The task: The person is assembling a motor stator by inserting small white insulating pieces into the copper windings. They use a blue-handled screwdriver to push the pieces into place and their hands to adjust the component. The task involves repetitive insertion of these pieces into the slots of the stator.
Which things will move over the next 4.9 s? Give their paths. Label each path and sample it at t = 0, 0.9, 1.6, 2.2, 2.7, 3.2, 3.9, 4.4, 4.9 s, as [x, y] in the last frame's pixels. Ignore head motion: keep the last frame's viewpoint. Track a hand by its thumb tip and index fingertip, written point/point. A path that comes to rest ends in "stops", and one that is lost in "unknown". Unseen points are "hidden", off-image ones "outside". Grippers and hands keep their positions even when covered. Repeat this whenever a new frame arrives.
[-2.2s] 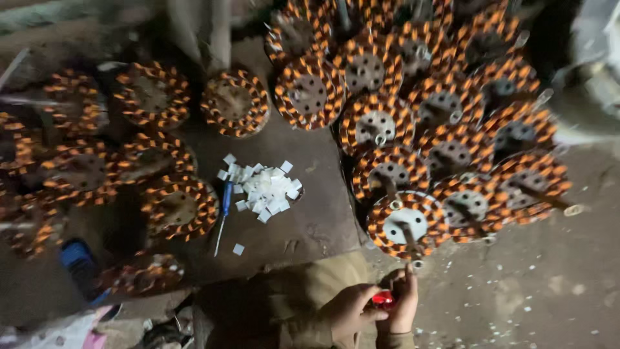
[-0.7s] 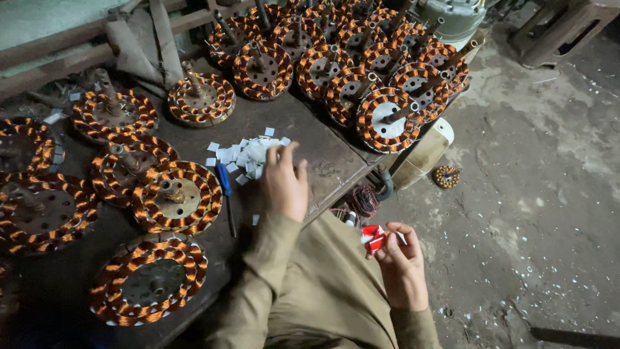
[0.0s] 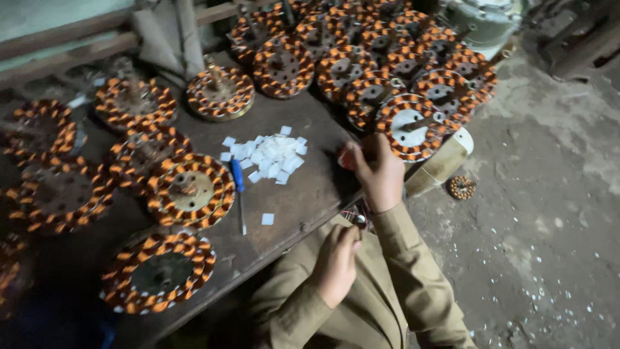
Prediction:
copper-wound stator with shaft: [158, 271] [158, 271] [169, 274] [165, 280] [162, 288] [159, 286] [159, 285] [169, 277] [168, 276]
blue-handled screwdriver: [239, 189] [239, 189] [239, 189] [236, 172] [240, 168] [249, 159] [143, 258] [208, 273] [256, 236]
left hand: [355, 243]/[358, 230] [208, 302]/[201, 287] [183, 276]/[165, 270] [185, 284]/[151, 271] [178, 289]/[159, 268] [179, 285]/[153, 266] [184, 286]/[157, 264] [190, 280]/[169, 257] [183, 278]/[162, 259]
right hand: [353, 144]/[366, 143] [341, 222]/[340, 217] [237, 177]/[246, 157] [251, 191]/[236, 158] [258, 181]/[248, 147] [271, 173]/[272, 121] [187, 249]/[211, 202] [235, 257]/[267, 247] [277, 228]/[310, 211]

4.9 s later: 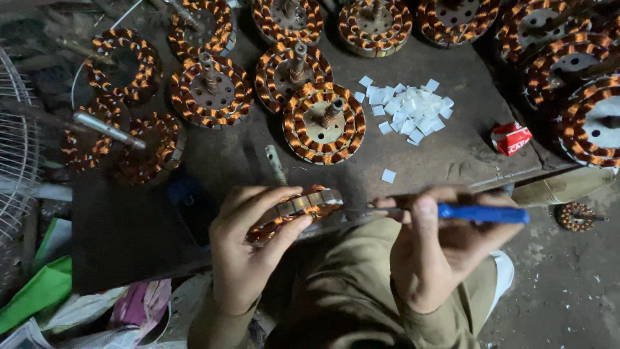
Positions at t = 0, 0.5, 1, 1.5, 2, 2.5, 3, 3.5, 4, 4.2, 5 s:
blue-handled screwdriver: [447, 210] [394, 197] [388, 244] [455, 163] [389, 150] [386, 157] stops
small white insulating piece: [388, 175] [388, 175] [388, 175] [388, 175] [388, 175] [395, 169] [394, 173] [341, 217] [322, 225] [320, 224] [317, 226]
left hand: [305, 217]/[293, 190] [303, 220]/[291, 192] [301, 219]/[289, 190] [295, 217]/[278, 189] [296, 221]/[282, 194] [298, 220]/[285, 191] [299, 219]/[286, 190] [302, 221]/[289, 192] [304, 228]/[281, 225] [305, 229]/[289, 225] [307, 229]/[296, 220]
right hand: [422, 202]/[476, 198] [370, 198]/[430, 183] [363, 223]/[409, 235] [422, 170]/[445, 140] [405, 176]/[406, 149] [402, 180]/[399, 161] [398, 181]/[395, 165] [345, 223]/[351, 212] [333, 232]/[332, 217] [329, 225]/[337, 215] [347, 230]/[331, 221]

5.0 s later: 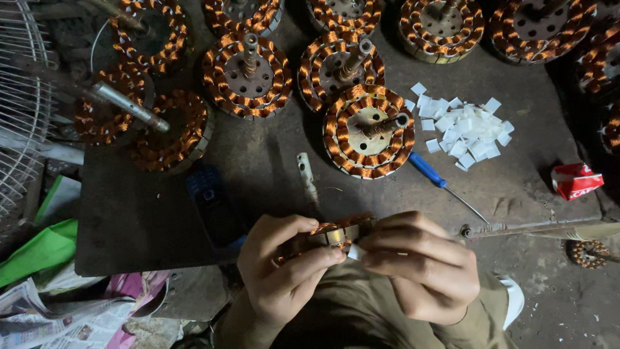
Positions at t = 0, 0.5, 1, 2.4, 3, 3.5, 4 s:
copper-wound stator with shaft: [327, 238] [333, 235] [333, 233] [343, 235] [341, 236] [343, 236] [346, 226]
small white insulating piece: [355, 252] [357, 242] [361, 236] [366, 235] [369, 237] [369, 238] [368, 227]
left hand: [343, 253]/[336, 247] [343, 248]/[344, 244] [344, 244]/[348, 242] [349, 244]/[341, 221] [354, 246]/[339, 210] [358, 245]/[349, 212] [356, 238]/[351, 204]
right hand: [387, 262]/[376, 255] [376, 269]/[374, 248] [379, 283]/[376, 240] [380, 268]/[374, 244] [389, 263]/[389, 247] [394, 256]/[393, 243] [387, 254]/[382, 239]

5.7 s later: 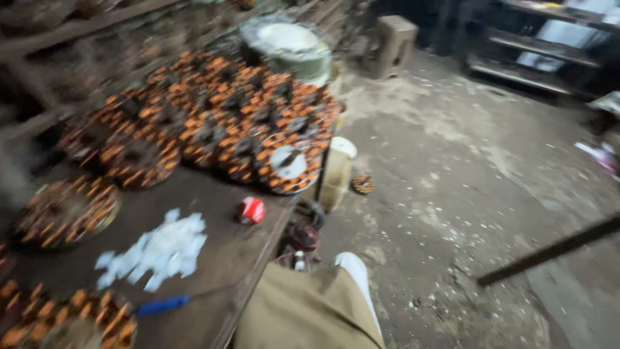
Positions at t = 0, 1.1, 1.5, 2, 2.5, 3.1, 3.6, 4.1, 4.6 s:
blue-handled screwdriver: [184, 301] [184, 282] [242, 291] [203, 344] outside outside outside outside [223, 263]
left hand: [230, 322]/[205, 299] outside outside outside outside outside outside outside outside
right hand: outside [207, 277]/[209, 266] [247, 295]/[255, 266] [228, 330]/[231, 303] outside/[232, 328] outside/[257, 334] outside outside/[225, 347] [209, 271]/[213, 230]

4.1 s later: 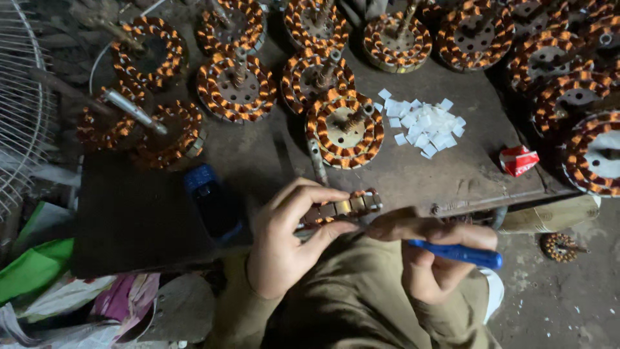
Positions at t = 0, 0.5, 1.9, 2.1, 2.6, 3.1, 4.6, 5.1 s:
copper-wound stator with shaft: [339, 209] [342, 216] [339, 208] [336, 209] [337, 201] [336, 202] [336, 202] [340, 196]
blue-handled screwdriver: [421, 246] [444, 176] [425, 172] stops
small white insulating piece: hidden hidden [385, 220] [364, 217] [358, 218] [352, 218] [352, 208] [359, 196]
left hand: [352, 225]/[341, 197] [350, 226]/[338, 201] [350, 224]/[336, 193] [351, 224]/[338, 194] [352, 224]/[350, 203] [349, 224]/[338, 207] [335, 220]/[336, 213] [343, 210]/[326, 186]
right hand: [420, 252]/[441, 233] [431, 169]/[461, 144] [389, 226]/[396, 214] [377, 227]/[378, 217] [373, 224]/[376, 215] [369, 231]/[370, 221] [369, 242]/[359, 212] [370, 226]/[364, 202]

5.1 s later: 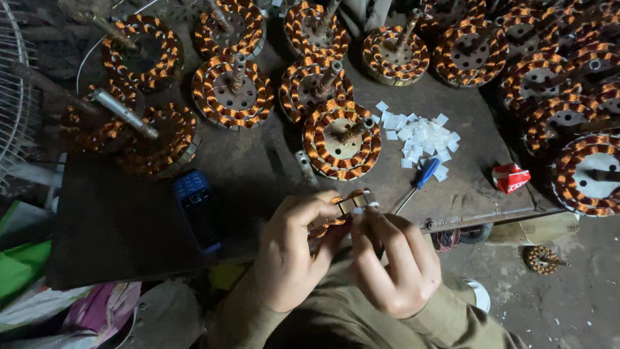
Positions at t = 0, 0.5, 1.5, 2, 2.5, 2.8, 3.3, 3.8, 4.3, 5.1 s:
copper-wound stator with shaft: [338, 211] [340, 205] [339, 222] [341, 244] [344, 247] [342, 236] [344, 215] [344, 213] [342, 214] [347, 210]
blue-handled screwdriver: [417, 187] [417, 187] [417, 187] [417, 187] [417, 187] [427, 171] [462, 168] [436, 262] [419, 270] [416, 271]
small white insulating piece: [357, 211] [356, 218] [352, 233] hidden hidden hidden hidden hidden hidden hidden
left hand: [340, 225]/[325, 203] [339, 231]/[342, 180] [358, 245]/[339, 196] [362, 256]/[346, 226] [369, 267]/[349, 231] [364, 253]/[332, 219] [349, 231]/[327, 208] [348, 227]/[329, 199] [340, 226]/[329, 197] [337, 224]/[330, 193]
right hand: [368, 242]/[363, 218] [362, 228]/[367, 203] [356, 266]/[371, 195] [353, 272]/[357, 223] [359, 280]/[363, 223] [414, 173]/[437, 178] [463, 171]/[478, 152] [451, 267]/[491, 265] [419, 271]/[473, 278] [407, 269]/[431, 259]

